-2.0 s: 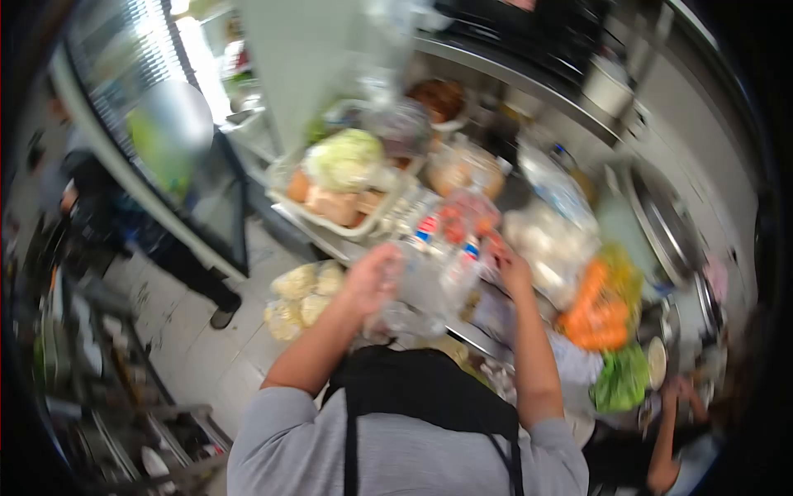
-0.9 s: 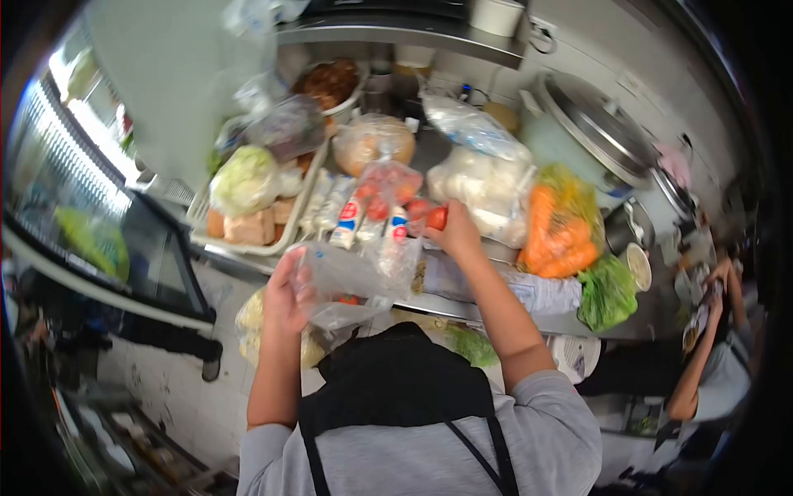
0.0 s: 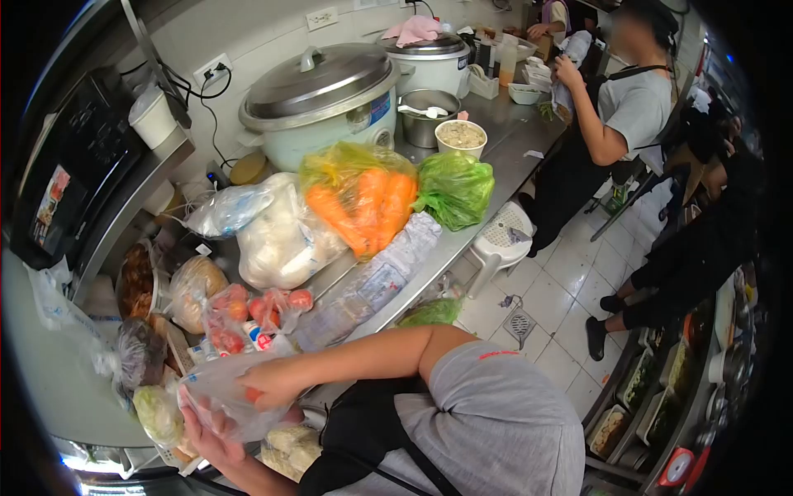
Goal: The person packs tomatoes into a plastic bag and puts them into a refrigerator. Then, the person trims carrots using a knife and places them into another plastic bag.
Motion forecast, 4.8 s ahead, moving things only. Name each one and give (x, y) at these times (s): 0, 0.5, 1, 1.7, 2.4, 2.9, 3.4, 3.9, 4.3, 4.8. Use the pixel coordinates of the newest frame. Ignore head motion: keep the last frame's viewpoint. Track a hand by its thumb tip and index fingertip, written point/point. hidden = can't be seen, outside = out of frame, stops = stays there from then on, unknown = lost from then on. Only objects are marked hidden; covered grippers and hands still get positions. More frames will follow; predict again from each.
large clear plastic bag: (235, 394) (247, 407) (254, 408) (254, 413) (250, 414) (257, 416) (260, 418) (260, 418) (264, 420) (264, 424)
crumpled clear plastic bag: (280, 312) (269, 315) (275, 315) (258, 328) (223, 359) (207, 403) (207, 403) (207, 403) (253, 379) (270, 346)
red tomato: (254, 392) (260, 403) (264, 406) (264, 411) (263, 413) (273, 420) (273, 420) (271, 422) (278, 422) hidden
red tomato: (300, 300) (300, 300) (300, 300) (300, 300) (300, 300) (279, 289) (282, 295) (264, 300) (279, 302) (274, 333)
red tomato: (263, 308) (263, 308) (263, 308) (263, 308) (263, 308) (263, 308) (263, 308) (263, 308) (270, 315) (278, 297)
left hand: (183, 409)/(180, 384) (200, 420)/(201, 399) (208, 422)/(211, 402) (211, 425)/(210, 406) (208, 429)/(204, 409) (214, 431)/(215, 411) (215, 430)/(215, 410) (214, 428)/(214, 409) (217, 434)/(218, 413) (227, 431)/(226, 414)
right hand: (256, 404)/(241, 383) (275, 309)/(300, 299) (301, 307)/(305, 302) (288, 327)/(284, 309) (254, 351)/(253, 347) (272, 333)/(261, 310) (274, 323)/(266, 299) (242, 347)/(228, 314) (261, 330)/(261, 322) (277, 316)/(268, 298)

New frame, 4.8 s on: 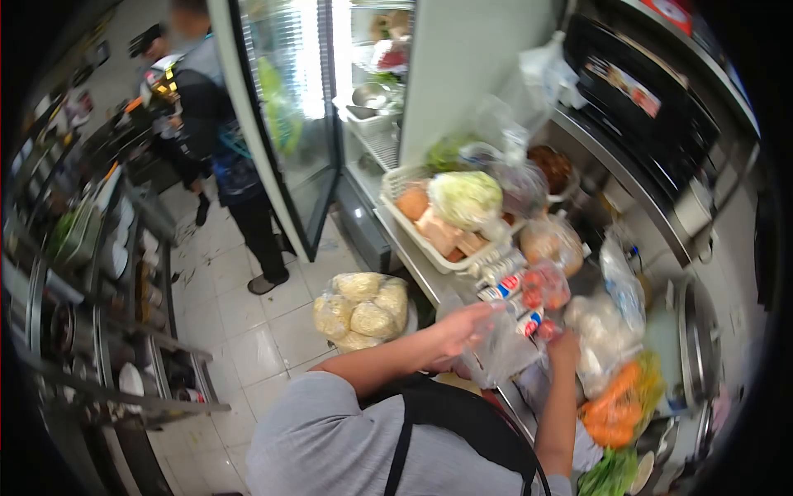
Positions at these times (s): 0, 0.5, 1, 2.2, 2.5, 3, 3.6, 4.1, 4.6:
large clear plastic bag: (498, 347) (496, 383) (479, 375) (453, 371) (424, 378) (395, 365) (396, 367) (414, 369) (428, 376)
crumpled clear plastic bag: (543, 345) (526, 340) (524, 331) (519, 358) (489, 377) (447, 352) (429, 326) (429, 332) (438, 330)
red tomato: (550, 339) (530, 339) (564, 339) hidden hidden hidden hidden hidden hidden
red tomato: (548, 330) (504, 326) hidden hidden hidden hidden (430, 329) (445, 326) (457, 337)
left hand: (493, 306)/(502, 304) (522, 332)/(523, 318) (490, 292)/(506, 303) (490, 323)/(497, 331) (480, 346)/(475, 352) (439, 335)/(442, 343) (418, 317)/(422, 322) (425, 315)/(426, 314) (443, 304)/(442, 308)
right hand: (550, 341)/(565, 333) (527, 350)/(541, 333) (570, 339)/(571, 327) (506, 361)/(515, 340) (483, 363)/(493, 352) (431, 357)/(461, 341) (425, 337)/(449, 314) (458, 327)/(452, 315) (471, 337)/(459, 328)

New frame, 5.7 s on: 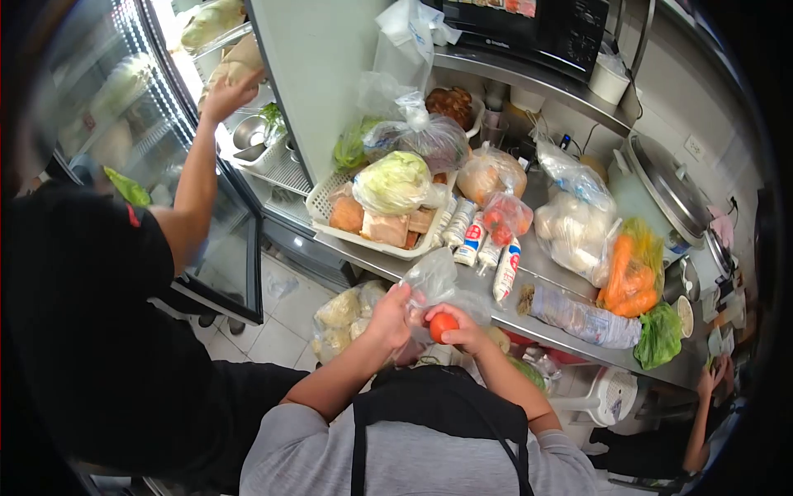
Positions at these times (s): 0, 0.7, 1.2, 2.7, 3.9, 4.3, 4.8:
large clear plastic bag: (452, 304) (466, 314) (553, 257) (564, 270) stops
crumpled clear plastic bag: (430, 275) (443, 259) (539, 183) (444, 210) stops
red tomato: (444, 326) (462, 323) hidden hidden hidden hidden hidden
left hand: (406, 284)/(414, 287) (408, 247)/(429, 244) (513, 192)/(530, 191) (481, 184)/(482, 190) (494, 228)/(500, 222) (480, 229)/(482, 221) (484, 232)/(488, 211)
right hand: (441, 339)/(430, 319) (460, 338)/(457, 316) (579, 289)/(585, 257) (519, 223)/(527, 205) (518, 217)/(519, 209) (535, 211)/(535, 205) (495, 228)/(510, 211)

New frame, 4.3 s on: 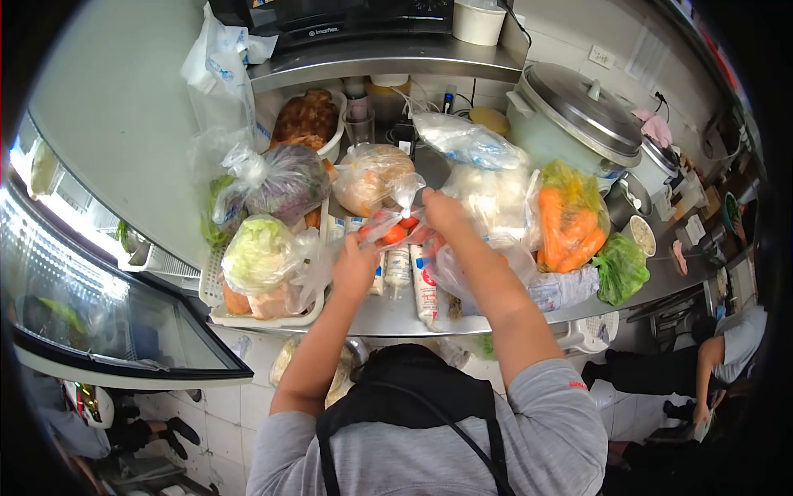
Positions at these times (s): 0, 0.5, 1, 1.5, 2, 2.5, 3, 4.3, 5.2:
knotted clear plastic bag: (394, 223) (393, 224) (396, 223) (387, 215) (378, 218) (381, 215) (399, 217) (385, 224) (387, 230)
red tomato: (393, 233) (392, 234) (498, 258) (501, 263) (501, 263) (501, 263) hidden hidden hidden
red tomato: hidden hidden (405, 216) (392, 208) (382, 218) (387, 217) (518, 249) (497, 258) (497, 258)
left hand: (371, 258)/(371, 247) (379, 256)/(375, 231) (380, 253)/(372, 222) (377, 256)/(361, 221) (377, 252)/(368, 219) (381, 260)/(371, 225) (384, 259)/(372, 226) (386, 256)/(382, 251) (378, 214)/(380, 212)
right hand: (430, 205)/(429, 198) (390, 247)/(400, 220) (498, 271)/(500, 247) (370, 230)/(375, 205) (384, 232)/(395, 211) (396, 229)/(398, 212) (510, 257)/(526, 238) (388, 234)/(399, 212) (400, 236)/(402, 218)

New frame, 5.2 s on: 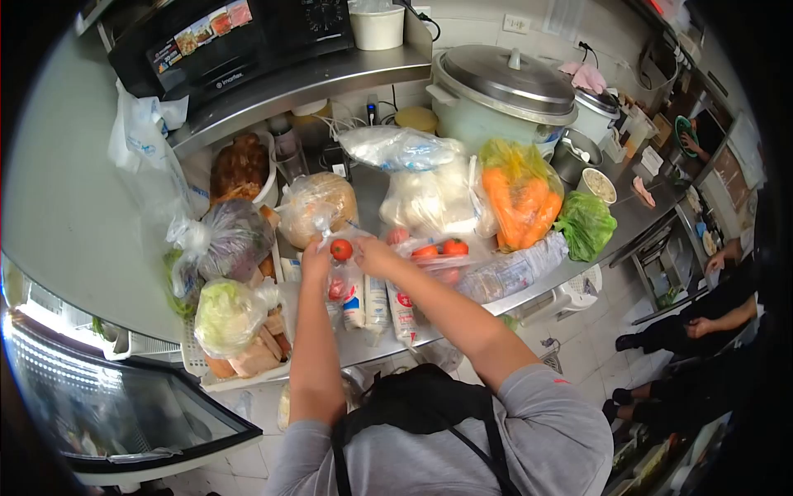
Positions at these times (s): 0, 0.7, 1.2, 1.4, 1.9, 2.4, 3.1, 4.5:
crumpled clear plastic bag: (283, 308) (283, 308) (283, 308) (283, 308) (283, 308) (283, 308) (283, 308) (401, 353)
knotted clear plastic bag: (341, 258) (358, 255) (350, 259) (340, 258) (350, 265) (352, 259) (368, 264) (373, 297)
red tomato: (341, 249) (475, 229) (455, 252) stops
red tomato: hidden (372, 247) (361, 248) (352, 247) (371, 271) (461, 250) (438, 270) (438, 270)
red tomato: (337, 288) (340, 289) (342, 292) (344, 288) (358, 301) (363, 283) hidden (383, 307)
left hand: (328, 245)/(330, 242) (354, 240)/(344, 238) (338, 239)/(338, 235) (327, 236)/(333, 230) (337, 245)/(346, 253) (328, 228)/(338, 229) (384, 280)/(357, 256) (362, 300)/(371, 296)
right hand: (354, 261)/(350, 243) (467, 241)/(475, 211) (382, 266)/(374, 258) (348, 248)/(345, 242) (361, 252)/(359, 252) (450, 261)/(468, 228) (378, 277)/(379, 262) (400, 305)/(391, 290)

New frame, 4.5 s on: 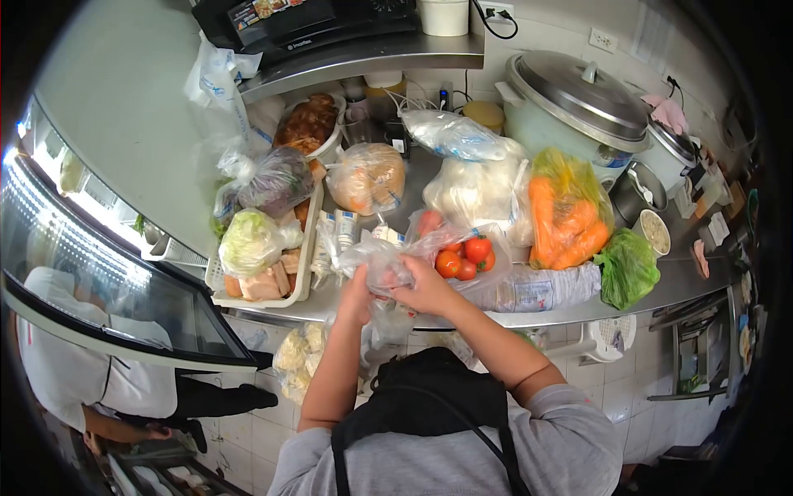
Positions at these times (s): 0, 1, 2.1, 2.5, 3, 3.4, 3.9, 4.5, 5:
crumpled clear plastic bag: (387, 325) (396, 330) (411, 265) (417, 273) (546, 450) outside (672, 468) hidden hidden
knotted clear plastic bag: (378, 263) (373, 261) (434, 220) (407, 190) (542, 359) (624, 456) (652, 443) (706, 412) hidden
red tomato: (389, 278) (385, 285) (466, 239) (493, 273) (493, 273) (493, 273) hidden hidden hidden
left hand: (366, 262)/(380, 263) (360, 266)/(369, 261) (430, 210)/(432, 206) (392, 185)/(401, 174) (537, 351)/(554, 344) (616, 453)/(620, 451) (661, 441)/(663, 442) (709, 404)/(708, 408) unknown
right hand: (398, 278)/(395, 261) (383, 305)/(395, 273) (465, 246)/(480, 221) (460, 315)/(460, 306) (542, 389)/(538, 360) (614, 477)/(625, 466) (642, 451)/(645, 446) (708, 418)/(709, 412) unknown

